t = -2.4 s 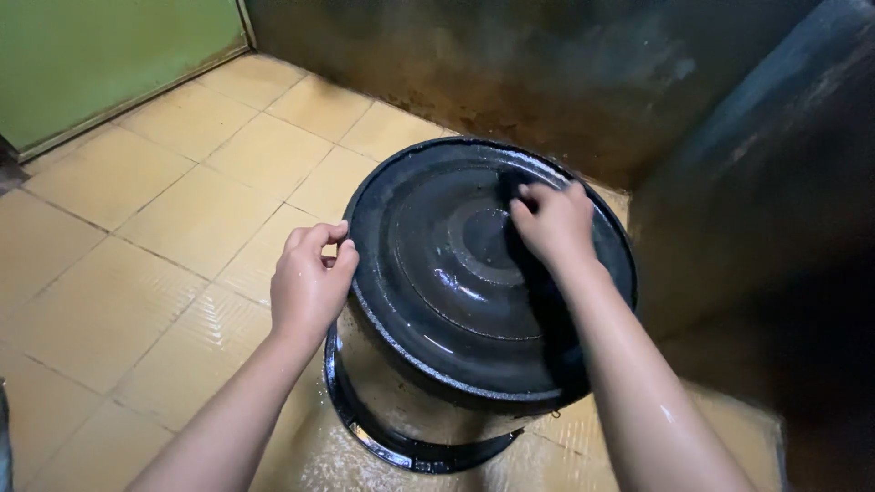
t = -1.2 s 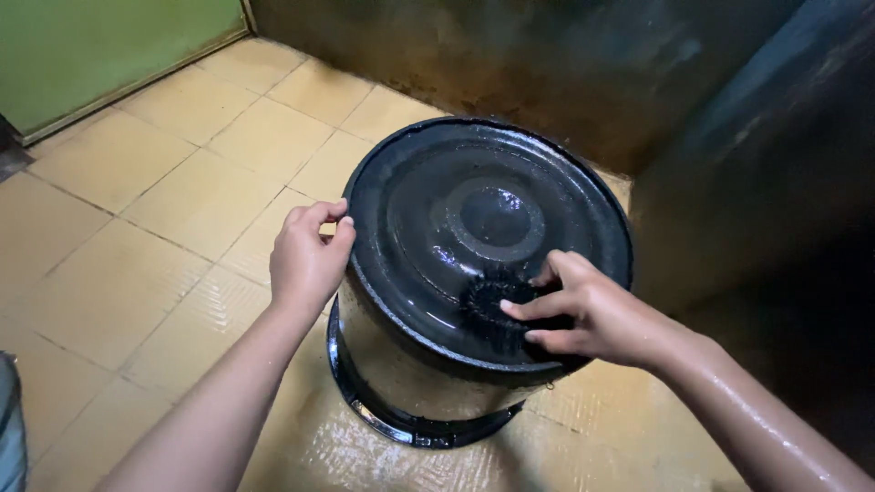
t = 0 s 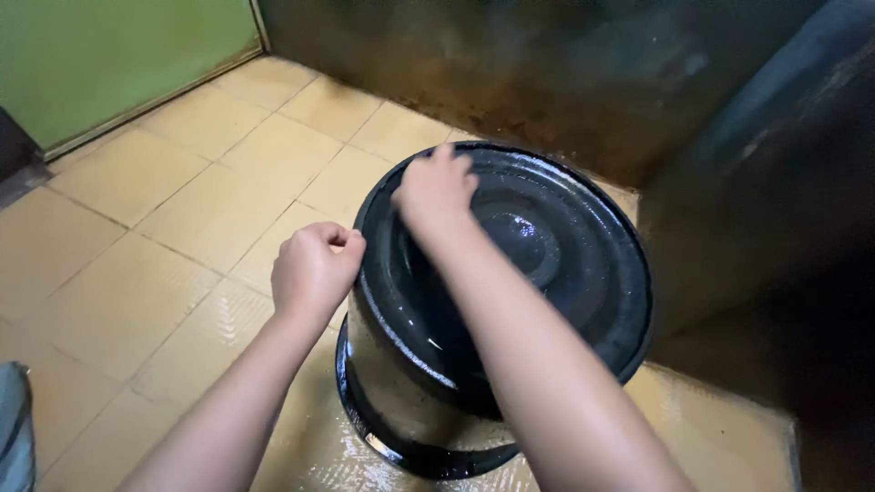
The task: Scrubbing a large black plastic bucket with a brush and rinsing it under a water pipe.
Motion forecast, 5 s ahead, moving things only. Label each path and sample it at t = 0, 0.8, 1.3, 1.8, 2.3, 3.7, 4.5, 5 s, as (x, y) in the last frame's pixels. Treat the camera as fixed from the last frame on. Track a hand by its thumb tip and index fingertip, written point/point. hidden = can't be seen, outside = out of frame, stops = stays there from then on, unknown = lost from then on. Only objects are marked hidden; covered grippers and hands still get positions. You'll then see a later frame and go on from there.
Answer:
black scrub brush: (417, 191) (410, 206) (406, 228) (614, 223) (475, 178) (516, 184) (465, 301) (536, 206)
left hand: (355, 235)/(349, 245) (360, 234)/(355, 245) (360, 231)/(356, 245) (357, 232)/(355, 244) (362, 239)/(356, 249) (364, 238)/(356, 247) (358, 237)/(352, 244) (357, 236)/(353, 225)
right hand: (402, 200)/(424, 180) (414, 227)/(415, 208) (413, 260)/(420, 247) (594, 207)/(621, 215) (484, 197)/(482, 180) (514, 205)/(518, 187) (474, 354)/(445, 306) (537, 228)/(535, 213)

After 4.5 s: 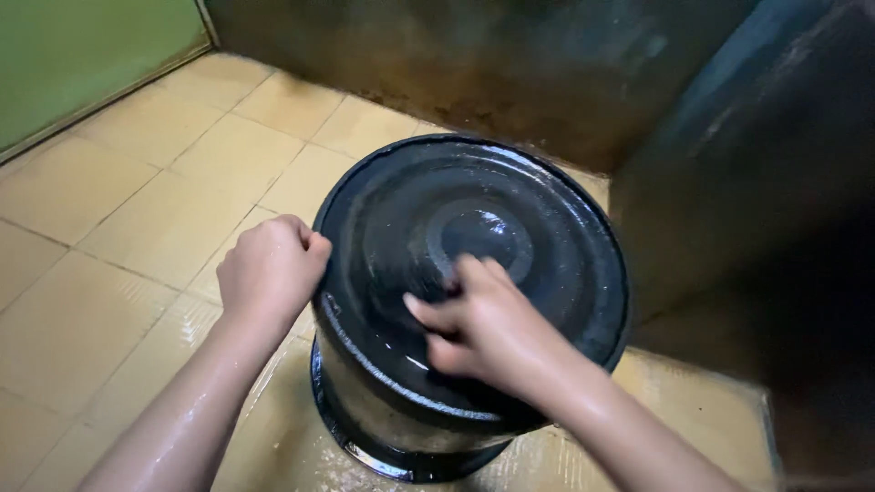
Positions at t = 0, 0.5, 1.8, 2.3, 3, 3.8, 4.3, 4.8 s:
black scrub brush: (427, 301) (495, 199) (488, 285) (490, 342) (526, 338) (590, 280) (506, 349) (565, 355)
left hand: (314, 244)/(309, 251) (313, 242)/(308, 231) (325, 247)/(314, 236) stops
right hand: (439, 354)/(407, 307) (498, 220)/(495, 205) (483, 331)/(487, 281) (550, 376)/(484, 357) (568, 379)/(524, 335) (616, 318)/(598, 287) (541, 381)/(504, 346) (578, 404)/(550, 370)

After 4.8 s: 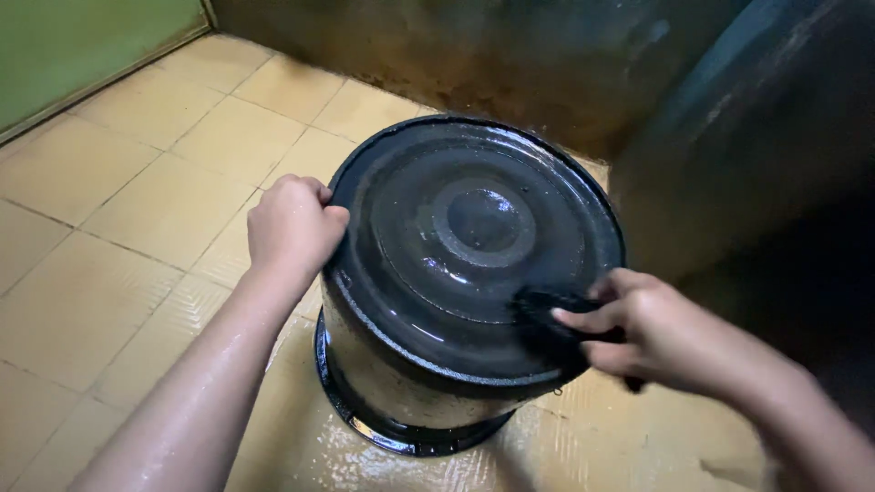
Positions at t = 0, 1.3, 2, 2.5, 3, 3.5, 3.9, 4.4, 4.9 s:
black scrub brush: (563, 317) (423, 224) (572, 283) (502, 255) (453, 241) (538, 203) (492, 229) (559, 172) (589, 263)
right hand: (575, 361)/(548, 332) (438, 273)/(434, 238) (561, 318)/(569, 290) (514, 294)/(496, 259) (467, 271)/(455, 237) (558, 236)/(539, 211) (527, 269)/(496, 242) (546, 183)/(565, 185) (562, 272)/(576, 288)

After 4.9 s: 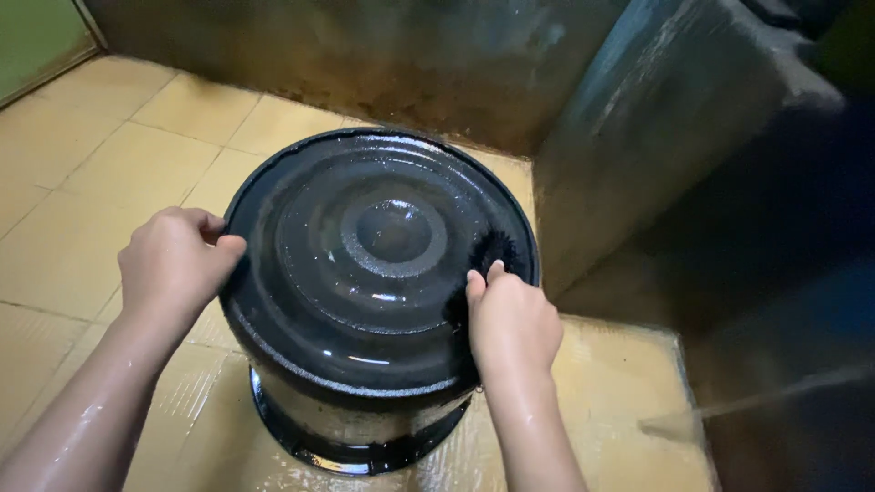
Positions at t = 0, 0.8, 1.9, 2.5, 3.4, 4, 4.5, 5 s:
large black plastic bucket: (375, 294) (378, 290) (381, 299) (395, 288) (368, 300) (384, 300) (520, 318) (769, 343)
black scrub brush: (494, 264) (479, 273) (261, 331) (247, 472) (441, 237) stops
left hand: (230, 244)/(216, 232) (233, 243)/(217, 234) (226, 246)/(214, 236) (222, 243)/(228, 237) (190, 260)/(195, 268) (241, 259)/(223, 258) (410, 267)/(387, 253) (651, 294)/(629, 276)
right hand: (473, 276)/(490, 288) (451, 292)/(498, 264) (299, 382)/(269, 333) outside/(254, 472) (455, 422)/(454, 429) (526, 280)/(541, 285) (688, 346)/(708, 355) outside

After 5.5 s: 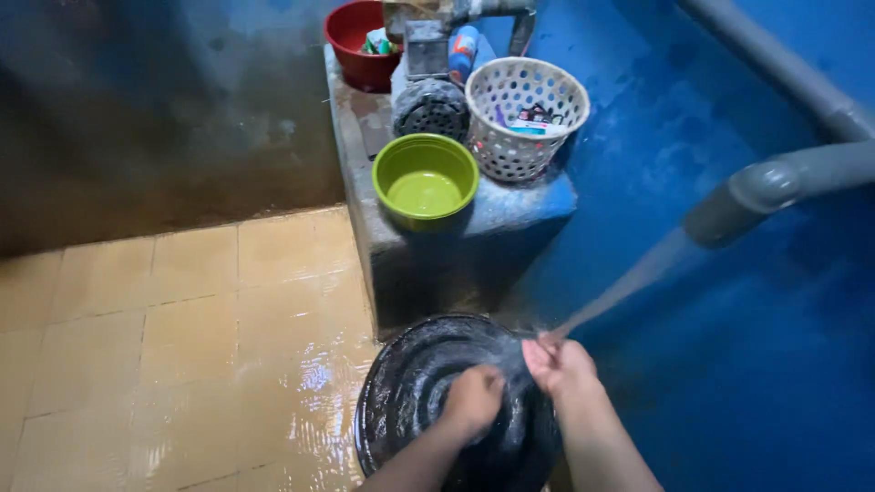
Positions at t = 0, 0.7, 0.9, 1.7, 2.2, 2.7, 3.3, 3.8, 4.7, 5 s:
large black plastic bucket: (458, 410) (458, 410) (458, 410) (454, 416) (467, 420) (455, 430) (464, 425) (441, 431) (340, 431) (345, 429)
left hand: (500, 378)/(498, 377) (523, 334)/(523, 344) (536, 335)/(548, 346) (464, 410)/(442, 377) (394, 434)/(398, 414) (423, 441)/(416, 424) (382, 441)/(387, 417) (335, 441)/(346, 420) outside/(219, 484) outside/(221, 483)
right hand: (551, 336)/(544, 333) (552, 328)/(546, 333) (552, 330)/(548, 338) (505, 386)/(508, 378) (437, 380)/(453, 348) (517, 478)/(520, 472) (572, 439)/(578, 431) (547, 448)/(557, 441) (352, 449)/(362, 436) (358, 447)/(364, 437)

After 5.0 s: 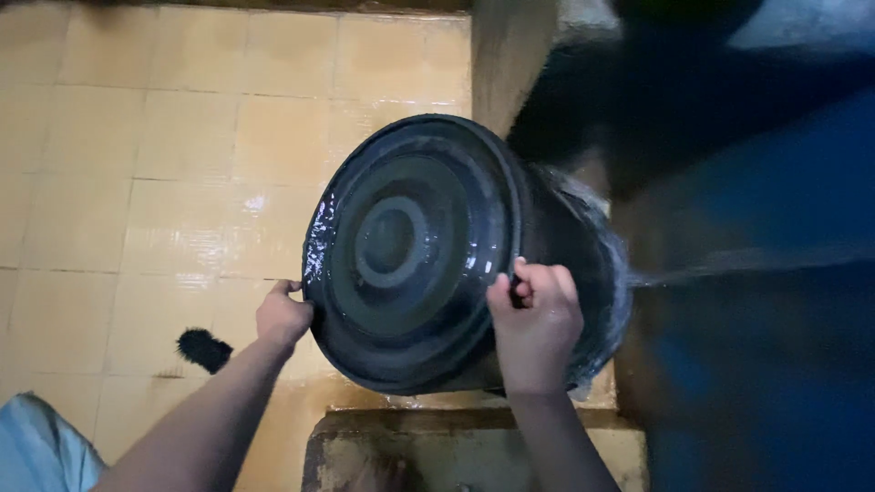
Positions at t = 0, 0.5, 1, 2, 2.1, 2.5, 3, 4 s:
large black plastic bucket: (454, 260) (574, 291) (571, 279) (571, 279) (571, 279) (588, 293) (583, 303) (463, 271)
left hand: (307, 303)/(295, 287) (457, 306)/(457, 304) (663, 244)/(669, 250) (573, 291)/(543, 219) (574, 297)/(540, 216) (520, 280)/(525, 237) (469, 296)/(460, 294) (345, 333)/(342, 349)
right hand: (500, 280)/(511, 269) (675, 330)/(679, 334) (716, 228)/(695, 214) (627, 293)/(643, 273) (615, 282)/(643, 259) (627, 284)/(639, 265) (706, 349)/(707, 349) (543, 298)/(587, 280)

